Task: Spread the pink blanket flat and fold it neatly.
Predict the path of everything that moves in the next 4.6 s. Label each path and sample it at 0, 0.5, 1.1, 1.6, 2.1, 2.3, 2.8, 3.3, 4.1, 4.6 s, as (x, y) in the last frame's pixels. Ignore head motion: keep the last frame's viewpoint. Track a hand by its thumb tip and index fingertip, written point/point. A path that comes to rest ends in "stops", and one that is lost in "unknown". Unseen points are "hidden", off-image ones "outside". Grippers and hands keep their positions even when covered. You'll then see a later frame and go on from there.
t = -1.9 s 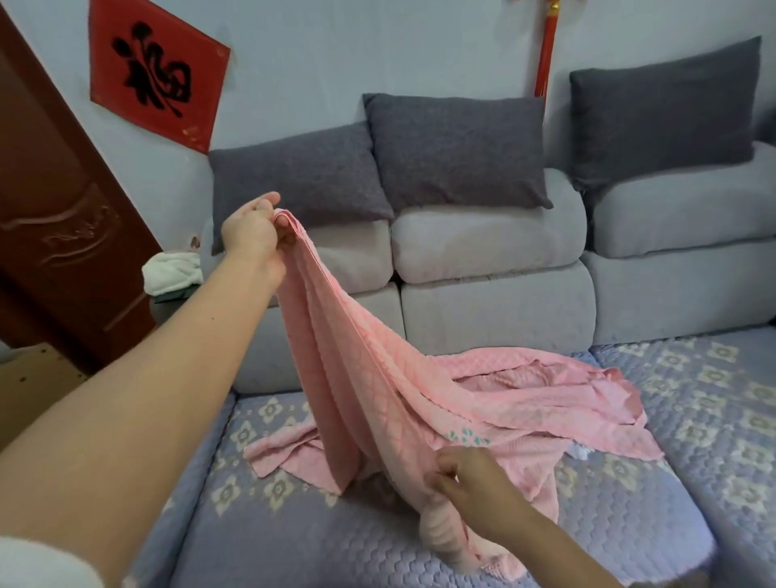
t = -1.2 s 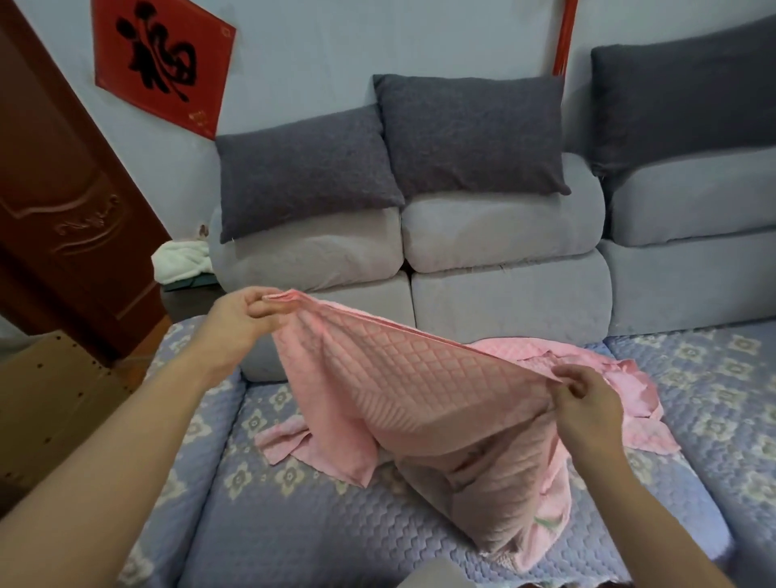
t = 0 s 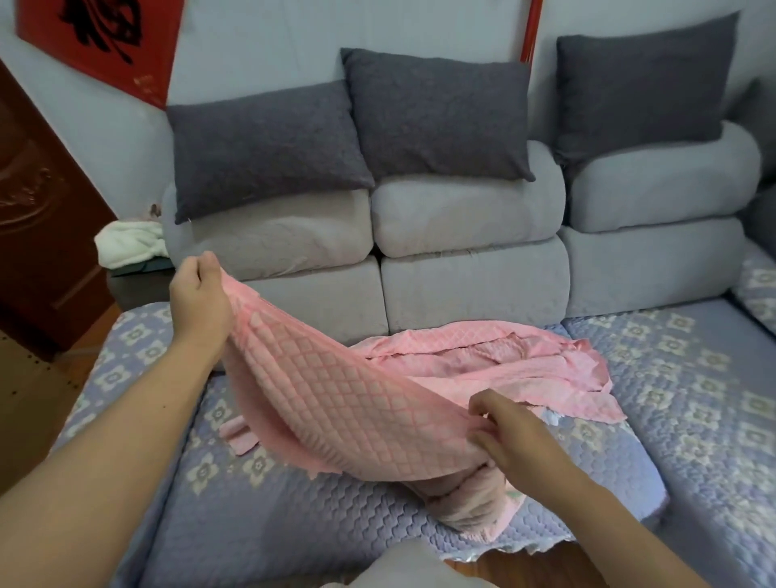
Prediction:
pink floral blanket: (412, 418) (411, 416) (418, 416) (384, 428) (379, 442) (375, 443) (374, 427) (397, 411) (375, 415) (381, 404)
left hand: (205, 254)/(220, 282) (195, 243)/(213, 268) (204, 247)/(222, 272) (195, 269)/(209, 293) (388, 396)/(386, 352) (373, 380)/(363, 389) (376, 354)/(383, 361) (324, 297)/(349, 302) (303, 307)/(319, 312) (318, 304)/(328, 310)
right hand: (471, 433)/(472, 421) (472, 419)/(485, 433) (480, 452)/(470, 456) (463, 469)/(463, 471) (368, 372)/(368, 374) (365, 374)/(368, 370) (382, 437)/(391, 441) (463, 423)/(467, 467) (346, 558)/(388, 580) (470, 470)/(458, 428)

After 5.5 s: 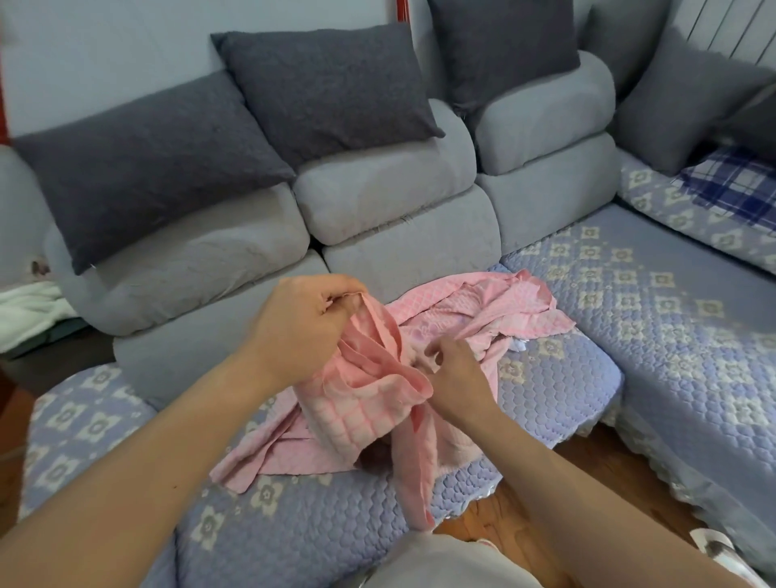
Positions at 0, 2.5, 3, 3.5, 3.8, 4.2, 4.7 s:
pink floral blanket: (388, 376) outside outside outside hidden outside (682, 355)

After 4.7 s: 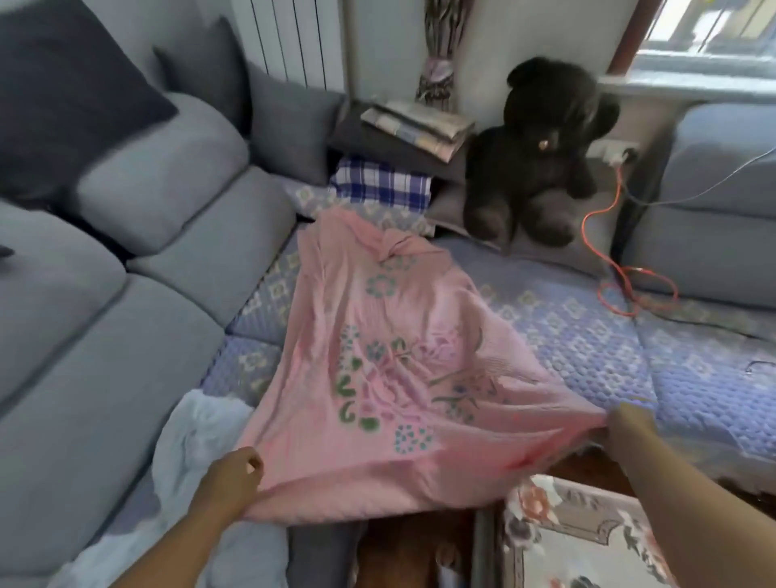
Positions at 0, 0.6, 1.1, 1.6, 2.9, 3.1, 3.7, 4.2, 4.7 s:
pink floral blanket: (400, 382) (407, 374) (427, 257) (414, 300) (388, 203) (397, 194) (410, 188) (373, 237) (387, 259)
left hand: (252, 473)/(258, 475) (259, 545)/(264, 550) (241, 428)/(250, 405) (403, 425)/(391, 403) (383, 243)/(379, 245) (381, 265)/(383, 258) (322, 213)/(318, 228) (351, 223)/(352, 214) (329, 296)/(312, 298)
right hand: (597, 413)/(600, 414) (516, 448)/(517, 456) (601, 170)/(603, 154) (484, 344)/(476, 327) (494, 126)/(478, 141) (515, 59)/(496, 79) (566, 51)/(545, 67) (410, 215)/(401, 209) (557, 171)/(547, 181)

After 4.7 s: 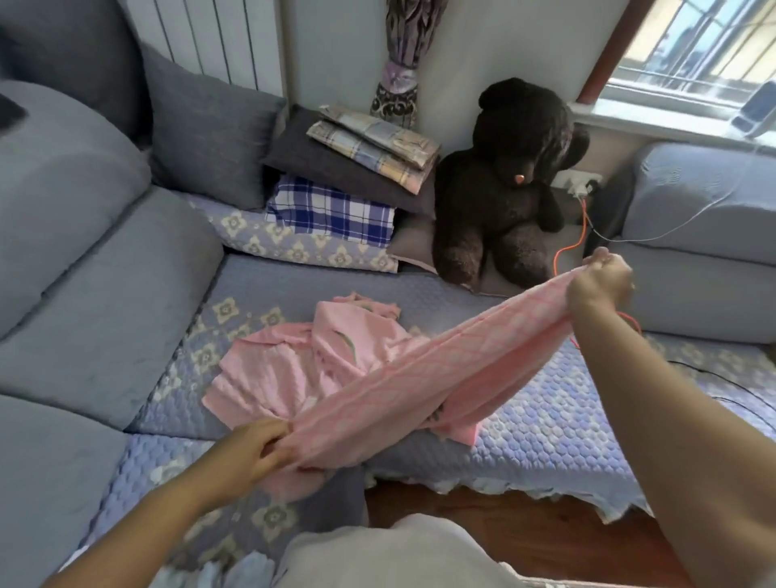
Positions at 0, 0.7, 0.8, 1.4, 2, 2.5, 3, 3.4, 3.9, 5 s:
pink floral blanket: (382, 382) (394, 390) (398, 393) (413, 408) (440, 420) (464, 382) (412, 379) (397, 406) (419, 411) (402, 433)
left hand: (298, 448)/(272, 453) (304, 490)/(303, 489) (273, 460)/(279, 462) (313, 394)/(311, 431) (391, 413)/(395, 418) (384, 370)/(388, 343) (292, 371)/(314, 380) (291, 408)/(282, 356) (341, 438)/(340, 393) (330, 386)/(345, 397)
right hand: (601, 259)/(581, 266) (623, 185)/(598, 193) (623, 185)/(598, 191) (557, 260)/(545, 247) (475, 305)/(461, 302) (550, 93)/(573, 96) (532, 79)/(499, 55) (524, 154)/(499, 130) (508, 175)/(482, 153) (444, 256)/(420, 246)

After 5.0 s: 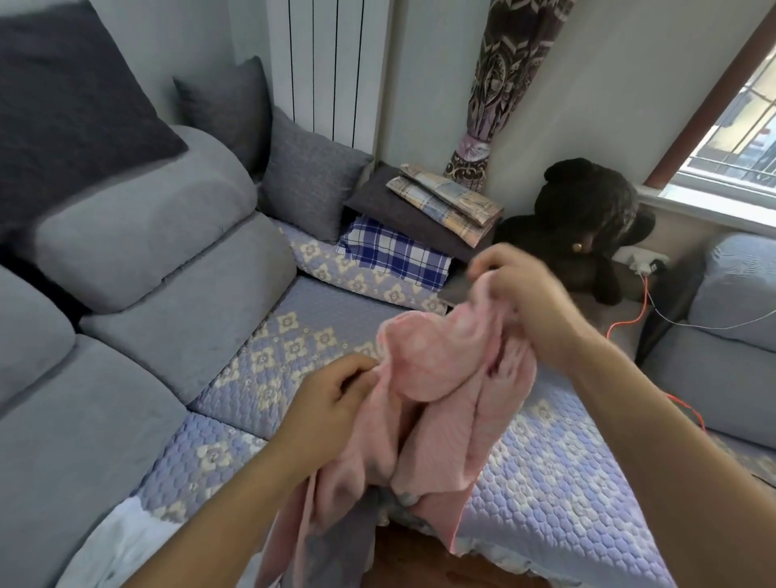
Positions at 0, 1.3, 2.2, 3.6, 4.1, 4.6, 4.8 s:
pink floral blanket: (424, 418) (405, 400) (391, 267) (371, 450) (401, 252) (428, 168) (393, 217)
left hand: (374, 372)/(385, 381) (237, 416)/(245, 428) (173, 22)/(178, 3) outside (237, 91)/(256, 81) outside outside
right hand: (480, 284)/(462, 273) (507, 258)/(506, 287) (548, 107)/(548, 156) (458, 529)/(461, 523) (583, 199)/(572, 230) (599, 6)/(573, 49) (623, 19)/(602, 73)

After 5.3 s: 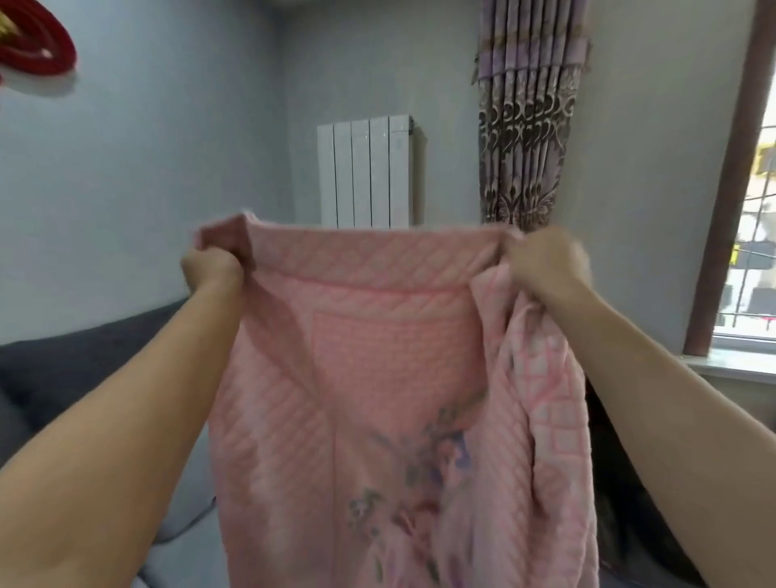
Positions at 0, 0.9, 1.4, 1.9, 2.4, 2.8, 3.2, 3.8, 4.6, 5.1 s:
pink floral blanket: (406, 424) (405, 463) outside outside outside outside outside outside outside outside
left hand: (211, 247)/(210, 235) (173, 381)/(187, 381) outside outside outside outside outside outside outside outside
right hand: (509, 233)/(524, 259) (488, 407)/(522, 440) outside outside outside outside outside outside outside outside

